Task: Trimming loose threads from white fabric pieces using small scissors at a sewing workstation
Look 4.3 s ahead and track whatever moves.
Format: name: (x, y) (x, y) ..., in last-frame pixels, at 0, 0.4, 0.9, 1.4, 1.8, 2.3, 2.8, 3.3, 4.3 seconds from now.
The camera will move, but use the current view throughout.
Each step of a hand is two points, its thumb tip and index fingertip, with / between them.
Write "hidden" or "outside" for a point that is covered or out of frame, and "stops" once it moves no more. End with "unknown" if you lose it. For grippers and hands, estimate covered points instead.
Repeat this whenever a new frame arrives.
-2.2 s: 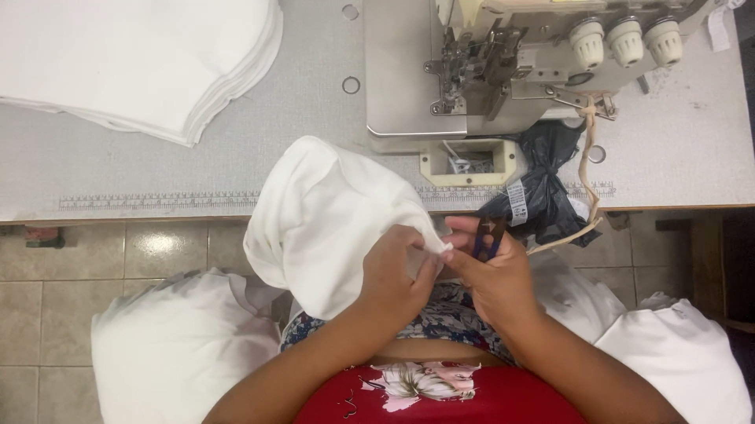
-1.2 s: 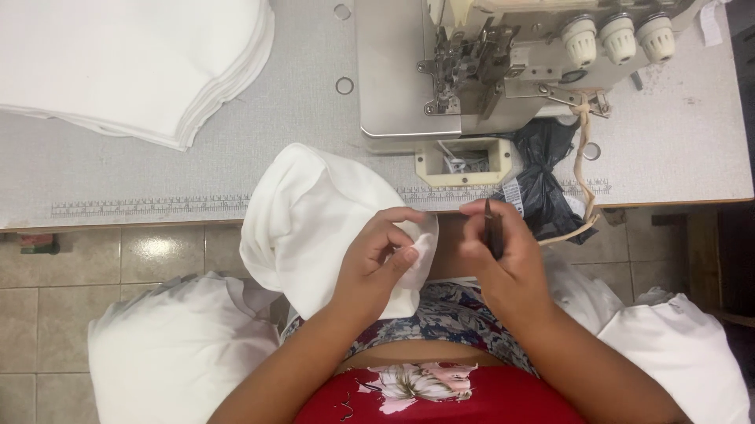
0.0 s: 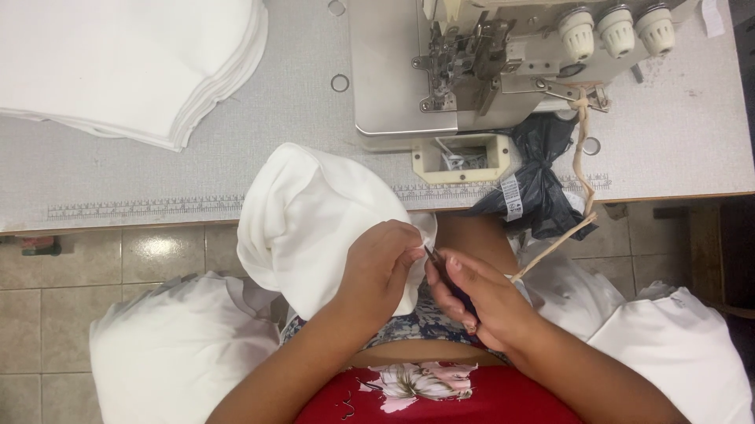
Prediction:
small blue thread snips: (449, 281) (451, 283) (452, 281) (697, 152) (657, 155) (661, 170) stops
sewn white fabric piece: (324, 226) (323, 226) (324, 226) (320, 230) (317, 236) (358, 258) (361, 262) (358, 266) (360, 259)
left hand: (415, 246)/(417, 251) (415, 243)/(418, 245) (412, 246)/(417, 253) (414, 261)/(415, 259) (415, 268)/(416, 267) (325, 202)/(336, 191) (285, 215)/(285, 220) (258, 229)/(264, 265) (258, 224)/(272, 227)
right hand: (449, 259)/(433, 284) (453, 259)/(434, 286) (452, 257)/(433, 285) (689, 157)/(665, 155) (615, 195)/(620, 167) (456, 268)/(463, 233) (464, 254)/(464, 223) (483, 236)/(485, 238) (489, 214)/(490, 221)

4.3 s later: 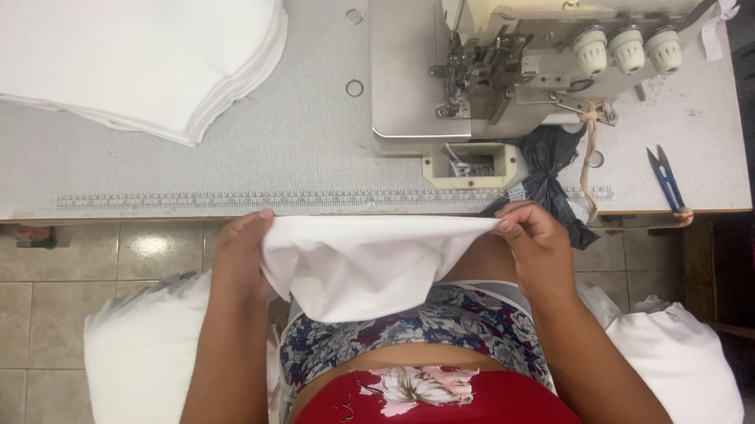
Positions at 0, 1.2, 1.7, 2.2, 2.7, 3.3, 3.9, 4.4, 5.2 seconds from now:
sewn white fabric piece: (372, 259) (326, 260) (402, 259) (403, 254) (426, 251) (421, 251) (399, 286) (409, 291) (460, 252)
white cut fabric panel: (144, 54) (144, 54) (144, 54) (144, 54) (144, 54) (144, 54) (144, 54) (144, 54) (292, 143)
left hand: (272, 221)/(285, 225) (426, 252)/(421, 244) (293, 266)/(284, 265) (284, 271)/(265, 270) (172, 202)/(161, 231) (402, 235)/(420, 217) (327, 192)/(340, 175) (311, 239)/(329, 244) (384, 241)/(385, 221)
right hand: (499, 220)/(499, 227) (524, 193)/(533, 162) (561, 218)/(570, 217) (550, 223)/(548, 214) (636, 230)/(644, 229) (543, 311)/(537, 311) (543, 336)/(532, 342) (513, 329)/(519, 284) (406, 311)/(400, 290)

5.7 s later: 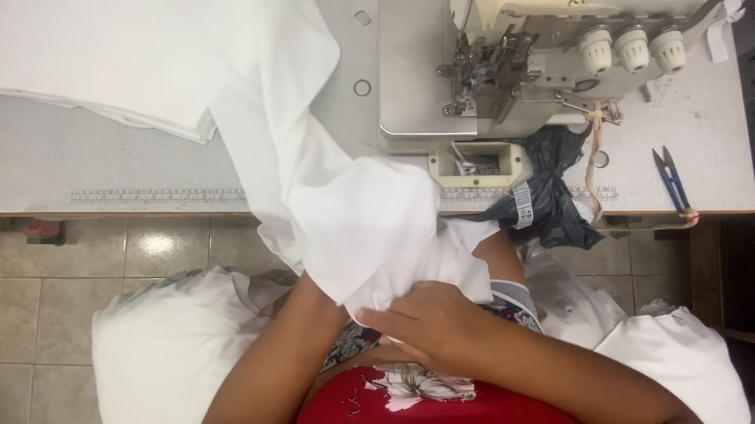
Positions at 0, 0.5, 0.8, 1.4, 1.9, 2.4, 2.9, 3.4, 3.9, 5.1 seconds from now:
white cut fabric panel: (324, 177) (321, 177) (325, 177) (322, 180) (335, 178) (318, 185) (334, 185) (339, 192) (331, 187) (328, 196)
left hand: (383, 241)/(383, 219) (348, 249)/(349, 231) (352, 256)/(353, 236) (352, 266)/(354, 242) (343, 272)/(349, 245) (342, 270)/(351, 239) (344, 263)/(367, 204) (352, 247)/(377, 215) (325, 200)/(352, 193) (331, 218)/(330, 201)
right hand: (380, 337)/(365, 317) (386, 358)/(362, 324) (397, 374)/(367, 349) (412, 270)/(433, 234) (395, 273)/(394, 255) (434, 253)/(446, 277) (415, 258)/(407, 249) (437, 255)/(435, 258) (455, 245)/(451, 257) (426, 327)/(427, 323)

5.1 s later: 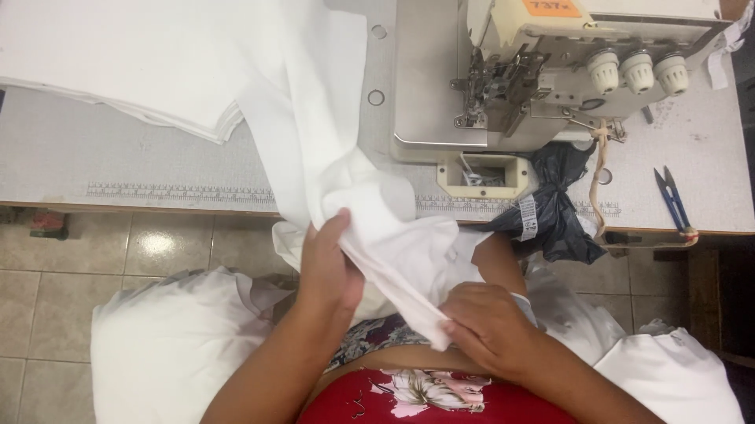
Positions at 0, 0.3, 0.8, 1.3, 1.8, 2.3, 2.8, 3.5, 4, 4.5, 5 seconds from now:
white cut fabric panel: (348, 194) (342, 197) (403, 233) (391, 223) (329, 247) (355, 303) (371, 306) (375, 301) (366, 291) (358, 269) (267, 310)
left hand: (351, 215)/(349, 200) (376, 287)/(379, 255) (304, 156)/(263, 129) (314, 156)/(310, 146) (219, 220)/(226, 234) (326, 272)/(350, 278) (358, 256)/(339, 256) (313, 232)/(291, 224) (370, 277)/(357, 265) (378, 308)/(363, 289) (144, 308)/(120, 334)
right hand: (440, 323)/(440, 320) (455, 323)/(441, 291) (536, 353)/(520, 339) (429, 196)/(446, 192) (416, 309)/(402, 240) (390, 289)/(402, 282) (409, 273)/(396, 274) (388, 419)/(381, 423) (382, 283)/(393, 285) (373, 307)/(383, 302) (384, 306)/(391, 297)

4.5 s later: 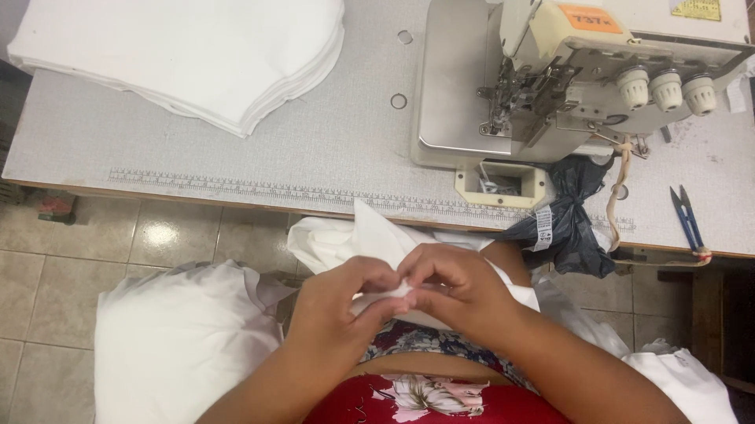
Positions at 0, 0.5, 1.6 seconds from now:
white cut fabric panel: (387, 265) (298, 299) (353, 263)
left hand: (405, 304)/(391, 285) (185, 287)/(162, 311) (186, 229)/(149, 243)
right hand: (401, 303)/(410, 299) (408, 304)/(414, 296) (475, 283)/(480, 296)

